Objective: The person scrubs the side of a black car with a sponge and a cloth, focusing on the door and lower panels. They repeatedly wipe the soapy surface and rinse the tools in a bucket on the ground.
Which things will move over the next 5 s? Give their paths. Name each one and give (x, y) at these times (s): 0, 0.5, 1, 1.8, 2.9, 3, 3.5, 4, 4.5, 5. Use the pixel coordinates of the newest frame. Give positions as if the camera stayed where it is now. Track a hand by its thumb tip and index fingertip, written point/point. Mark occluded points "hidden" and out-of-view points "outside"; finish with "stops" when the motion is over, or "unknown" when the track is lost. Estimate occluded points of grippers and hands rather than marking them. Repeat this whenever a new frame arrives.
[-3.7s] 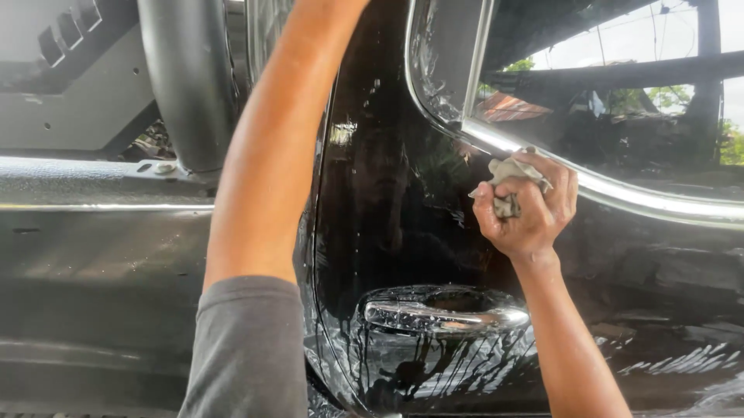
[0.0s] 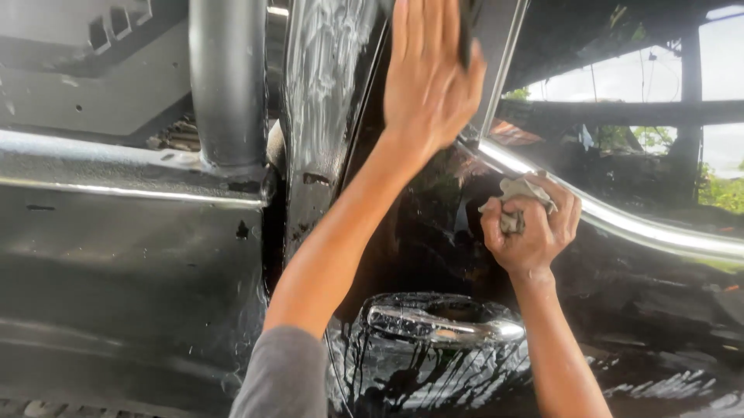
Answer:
crumpled beige cloth: (520, 202) (523, 205) (519, 203) (516, 195) (521, 196) (524, 195) (521, 200) (520, 200) (529, 200) (541, 197)
flat dark gray sponge pad: (432, 23) (410, 119) (421, 157) hidden hidden (425, 6) (408, 49) (388, 88) (389, 137) (467, 201)
left hand: (479, 37)/outside (460, 135)/(438, 73) (467, 173)/(442, 112) (472, 26)/(448, 3) unknown
right hand: (498, 197)/(513, 209) (501, 197)/(517, 209) (500, 194)/(514, 206) (496, 189)/(513, 200) (499, 190)/(515, 201) (500, 191)/(517, 202) (499, 195)/(516, 206) (496, 196)/(514, 210) (504, 196)/(522, 208) (519, 202)/(534, 203)

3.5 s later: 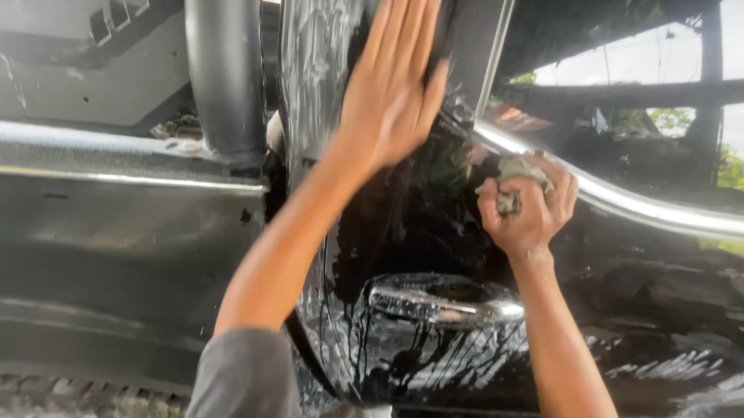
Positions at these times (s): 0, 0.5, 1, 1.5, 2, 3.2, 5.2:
crumpled beige cloth: (516, 182) (515, 182) (523, 182) (536, 180) (591, 204) (579, 204) (356, 5)
flat dark gray sponge pad: (409, 29) (389, 69) (389, 118) (463, 182) (431, 165) (399, 138) (358, 237)
left hand: (446, 75)/(423, 29) (423, 116)/(399, 60) (439, 169)/(420, 112) (477, 197)/(469, 142) (453, 195)/(446, 137) (439, 186)/(421, 128) (384, 260)/(375, 214)
right hand: (494, 177)/(511, 188) (492, 178)/(509, 191) (500, 178)/(517, 190) (514, 184)/(529, 186) (569, 189)/(578, 199) (550, 205)/(577, 198) outside

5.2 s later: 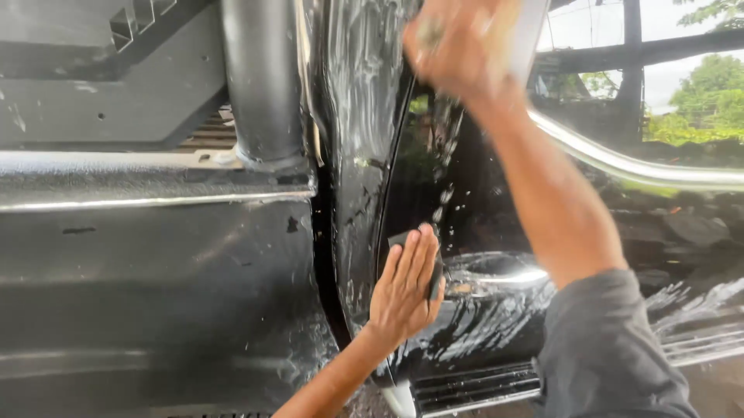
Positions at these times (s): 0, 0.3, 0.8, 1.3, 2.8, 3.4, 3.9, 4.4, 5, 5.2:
crumpled beige cloth: (430, 35) (448, 225) (594, 349) (641, 408) outside outside (387, 184) (409, 212) (418, 203) (420, 205)
flat dark gray sponge pad: (415, 259) (421, 258) (573, 223) (602, 233) (497, 386) (571, 351) (428, 241) (370, 266) (386, 326) (343, 323)
left hand: (443, 278)/(432, 234) (450, 280)/(436, 236) (587, 261)/(601, 214) (607, 263)/(617, 222) (478, 398)/(501, 398) (409, 396)/(429, 391) (389, 199)/(400, 158) (400, 204)/(403, 196) (407, 193)/(411, 189) (413, 192)/(414, 189)
right hand: (408, 23)/(424, 27) (437, 219)/(447, 215) (584, 347)/(601, 348) (624, 407)/(638, 403) outside/(540, 395) (584, 351)/(593, 339) (409, 256)/(439, 228) (344, 282)/(377, 257) (371, 345)/(393, 318) (344, 349)/(372, 315)

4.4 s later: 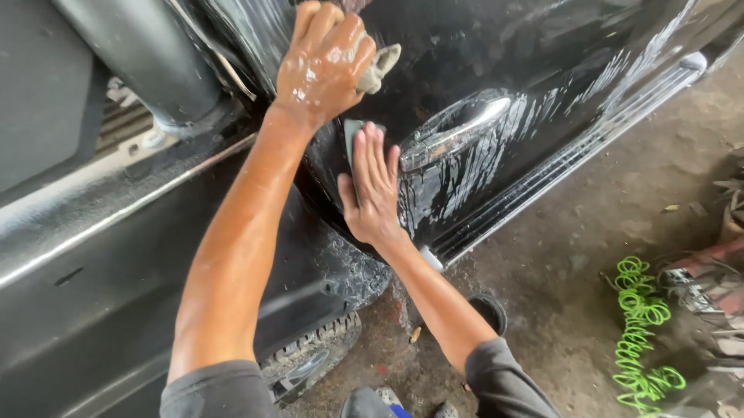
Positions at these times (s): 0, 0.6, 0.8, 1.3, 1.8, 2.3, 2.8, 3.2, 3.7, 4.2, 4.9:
crumpled beige cloth: (372, 67) (375, 53) (378, 55) (375, 84) (346, 113) (350, 113) stops
flat dark gray sponge pad: (362, 146) (401, 196) (363, 213) (415, 186) (416, 171) (375, 200) (351, 171) (371, 186) (393, 218) (422, 180) (401, 186)
left hand: (358, 64)/(358, 51) (359, 48)/(361, 41) (364, 44)/(363, 40) (368, 73)/(362, 66) (358, 96)/(336, 95) (349, 97)/(340, 89) (348, 101)/(337, 89) (346, 97)/(335, 89) (339, 101)/(336, 91) (344, 99)/(333, 91) (354, 99)/(339, 90)
right hand: (345, 176)/(363, 134) (396, 220)/(404, 185) (375, 235)/(386, 191) (406, 206)/(431, 168) (407, 198)/(433, 150) (387, 228)/(402, 178) (350, 219)/(344, 167) (365, 212)/(371, 179) (381, 239)/(385, 204) (416, 210)/(420, 176) (397, 233)/(420, 177)

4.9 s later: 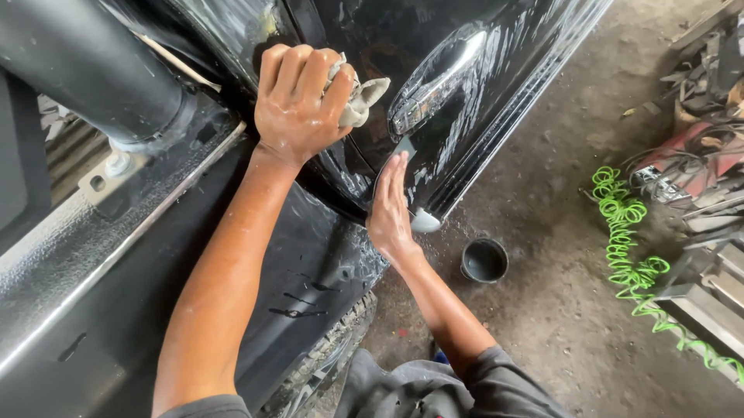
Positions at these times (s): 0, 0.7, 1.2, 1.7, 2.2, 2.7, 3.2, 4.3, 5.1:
crumpled beige cloth: (358, 99) (363, 96) (358, 98) (360, 94) (358, 89) (359, 93) (357, 99) (396, 66) outside
flat dark gray sponge pad: (399, 159) (449, 119) (422, 148) (401, 178) (395, 179) (374, 141) (456, 108) (451, 122) (478, 109)
left hand: (356, 79)/(339, 71) (354, 83)/(348, 72) (349, 81)/(342, 70) (348, 78)/(343, 66) (347, 74)/(340, 63) (354, 79)/(341, 68) (374, 77)/(343, 76) (382, 49)/(367, 61) outside
right hand: (403, 209)/(417, 146) (436, 147)/(461, 102) (415, 186)/(436, 125) (400, 220)/(408, 166) (380, 197)/(395, 166) (365, 173)/(380, 140) (448, 112)/(464, 90) (437, 138)/(454, 110) (466, 132)/(473, 101)

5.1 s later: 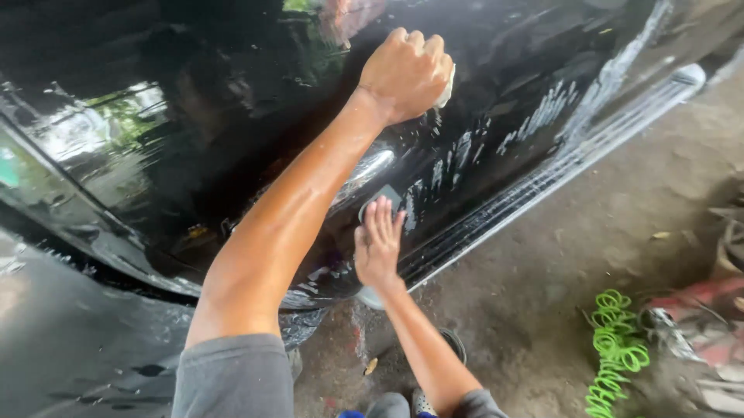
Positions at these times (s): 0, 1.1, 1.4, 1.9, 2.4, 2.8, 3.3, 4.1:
crumpled beige cloth: (445, 86) (226, 235) (228, 238) (220, 242) (227, 248) stops
flat dark gray sponge pad: (380, 207) (453, 168) (460, 129) (422, 206) (346, 260) (342, 259) (357, 243) (319, 286)
left hand: (429, 76)/(423, 75) (246, 205)/(215, 210) (244, 211)/(214, 213) (237, 222)/(210, 221) (238, 224)/(212, 224) (235, 226)/(210, 228) (244, 229)/(213, 228) (233, 226)/(208, 232)
right hand: (363, 227)/(375, 198) (436, 198)/(443, 169) (440, 164)/(442, 133) (401, 221)/(407, 197) (350, 272)/(338, 248) (337, 280)/(335, 257) (364, 261)/(348, 246) (330, 284)/(297, 292)

